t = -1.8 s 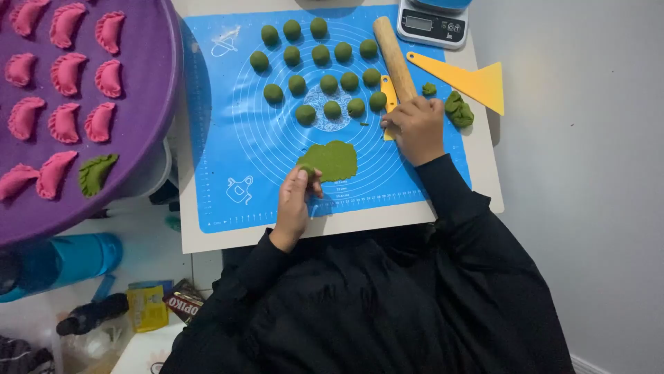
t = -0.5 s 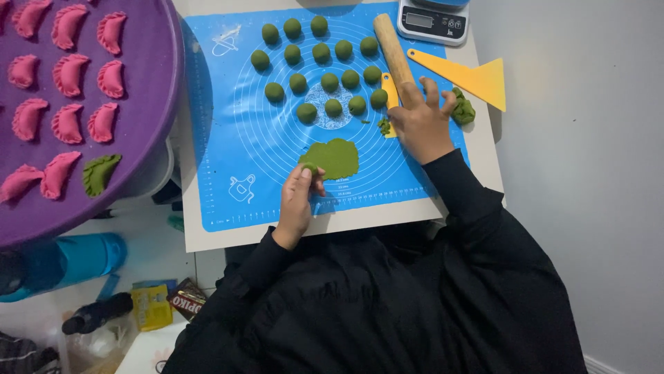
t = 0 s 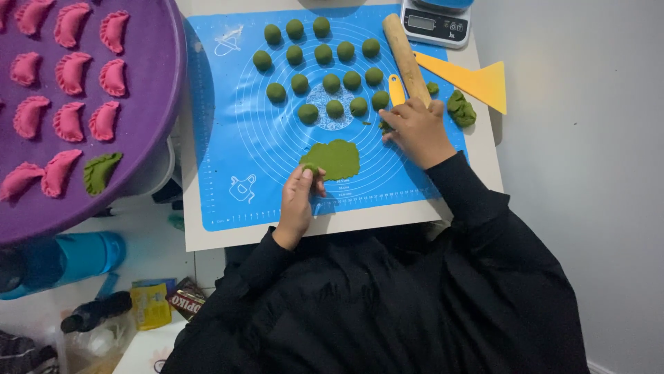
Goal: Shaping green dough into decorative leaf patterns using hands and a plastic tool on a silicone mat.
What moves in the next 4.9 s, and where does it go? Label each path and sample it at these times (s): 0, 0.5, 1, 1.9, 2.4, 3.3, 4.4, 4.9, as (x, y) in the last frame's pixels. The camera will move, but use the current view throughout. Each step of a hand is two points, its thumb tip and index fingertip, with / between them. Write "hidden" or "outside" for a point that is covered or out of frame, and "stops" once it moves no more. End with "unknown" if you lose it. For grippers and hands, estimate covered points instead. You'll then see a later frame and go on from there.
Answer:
green dough scraps: (385, 127) (384, 127) (374, 124) (371, 126) (363, 136) hidden hidden hidden
right hand: (384, 129)/(383, 120) (379, 118)/(387, 123) (388, 115)/(381, 112) (374, 115)/(375, 120) (362, 133)/(365, 126) (365, 122)/(365, 131) (389, 122)/(385, 128) (384, 115)/(383, 118)

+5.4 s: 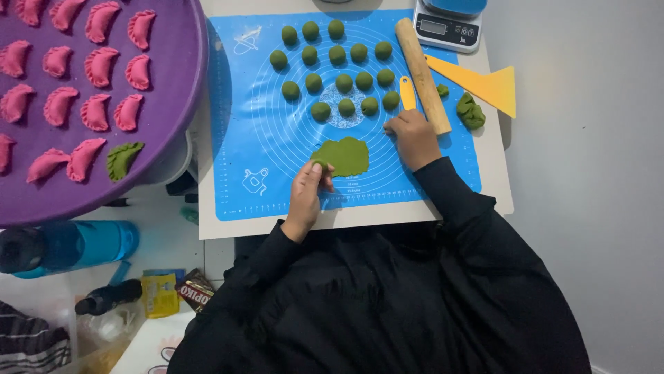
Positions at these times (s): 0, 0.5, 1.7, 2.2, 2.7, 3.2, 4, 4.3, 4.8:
small green dough piece: (320, 164) (321, 164) (328, 152) (329, 157) (330, 157) (328, 152) (295, 156) (277, 160) (269, 153)
left hand: (317, 165)/(333, 170) (318, 164)/(333, 169) (331, 156)/(345, 157) (329, 158)/(336, 169) (326, 158)/(341, 154) (330, 159)/(347, 149) (283, 143)/(299, 142) (260, 148)/(277, 145) (275, 148)/(272, 138)
right hand: (389, 125)/(390, 130) (378, 130)/(381, 132) (328, 158)/(327, 161) (327, 169)/(321, 151) (323, 158)/(322, 147) (322, 163)/(318, 142) (343, 133)/(334, 121) (332, 165)/(336, 161) (338, 193)/(350, 189)

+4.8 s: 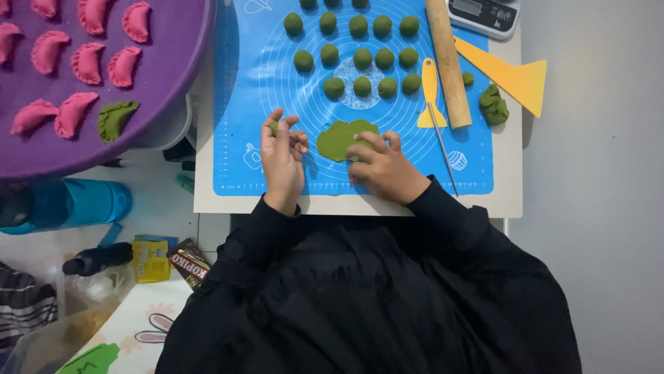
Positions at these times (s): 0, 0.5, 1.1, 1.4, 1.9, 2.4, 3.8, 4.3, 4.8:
small green dough piece: (274, 128) (281, 134) (276, 135) (282, 130) (290, 136) (297, 130) (320, 146) stops
left hand: (281, 123)/(279, 112) (272, 125)/(284, 118) (262, 133)/(276, 117) (273, 128)/(283, 120) (281, 127)/(289, 126) (297, 133)/(303, 121) (328, 149)/(309, 118) (327, 151)/(310, 114) (320, 148)/(304, 111)
right hand: (343, 179)/(357, 176) (304, 140)/(319, 145) (360, 97)/(369, 104) (330, 130)/(338, 131) (422, 107)/(426, 110) (407, 110)/(415, 115) (321, 143)/(318, 138) (325, 135)/(325, 138) (318, 147)/(322, 132)

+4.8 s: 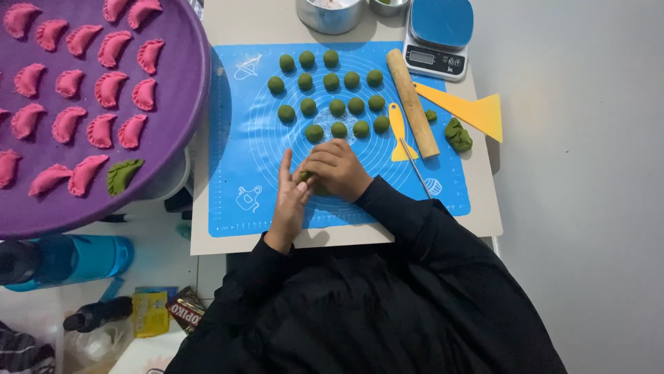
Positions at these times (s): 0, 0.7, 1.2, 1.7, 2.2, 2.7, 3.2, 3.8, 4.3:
left hand: (303, 182)/(287, 152) (311, 180)/(319, 165) (302, 171)/(314, 176) (302, 171)/(315, 178) (310, 174)/(317, 179) (307, 176)/(318, 188) (306, 175)/(319, 174) (307, 175)/(317, 179) (305, 177)/(320, 173)
right hand: (300, 180)/(302, 168) (313, 183)/(309, 172) (300, 196)/(293, 170) (298, 183)/(297, 172) (297, 183)/(296, 172) (305, 197)/(293, 165) (310, 187)/(300, 176) (308, 193)/(293, 171) (300, 188)/(295, 167)

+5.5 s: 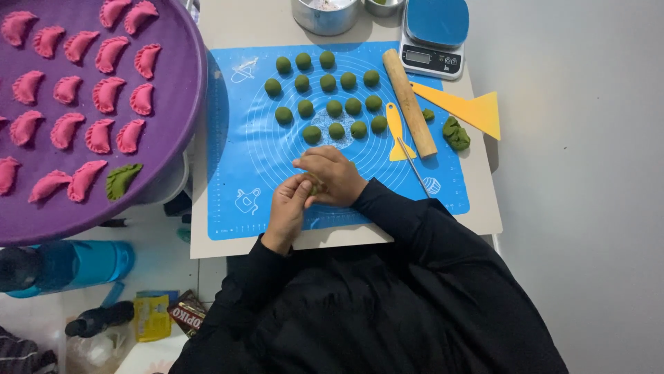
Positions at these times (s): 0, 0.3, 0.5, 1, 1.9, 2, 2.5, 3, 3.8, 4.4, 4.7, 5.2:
small green dough piece: (314, 184) (304, 185) (308, 182) (308, 182) (338, 140) (337, 142) (328, 147) (325, 141) (334, 144) (337, 141) (333, 145) (330, 148)
left hand: (310, 177)/(318, 180) (299, 168)/(311, 171) (299, 175)/(312, 171) (309, 174)/(319, 170) (309, 124)/(324, 123) (303, 120)/(317, 118) (335, 149)/(332, 143) (330, 136)/(333, 137) (330, 143)/(336, 132) (297, 129)/(311, 157) (338, 150)/(335, 134) (331, 148)/(337, 144)
right hand: (304, 208)/(294, 161) (298, 191)/(291, 173) (298, 183)/(293, 171) (297, 179)/(296, 172) (330, 148)/(329, 135) (328, 149)/(330, 139) (316, 146)/(314, 129) (315, 152)/(317, 126) (325, 153)/(325, 136) (327, 154)/(327, 132) (325, 153)/(323, 135) (318, 160)/(318, 140)

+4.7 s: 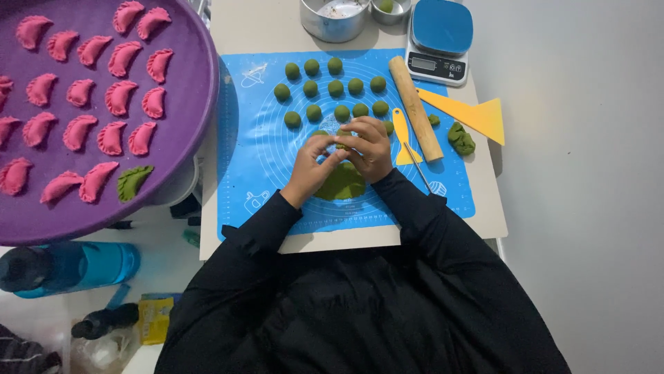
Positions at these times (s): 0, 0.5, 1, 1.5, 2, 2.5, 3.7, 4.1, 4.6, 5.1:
left hand: (347, 152)/(345, 137) (341, 150)/(347, 147) (335, 144)/(341, 153) (337, 144)/(346, 150) (341, 145)/(351, 146) (340, 155)/(343, 152) (331, 140)/(345, 151) (336, 141)/(347, 149) (332, 140)/(341, 152) (338, 143)/(350, 140)
right hand: (336, 156)/(333, 138) (328, 163)/(329, 143) (331, 155)/(333, 139) (331, 158)/(331, 139) (334, 151)/(334, 141) (330, 162)/(323, 141) (335, 154)/(332, 135) (337, 149)/(329, 133) (330, 155)/(327, 137) (344, 150)/(326, 126)

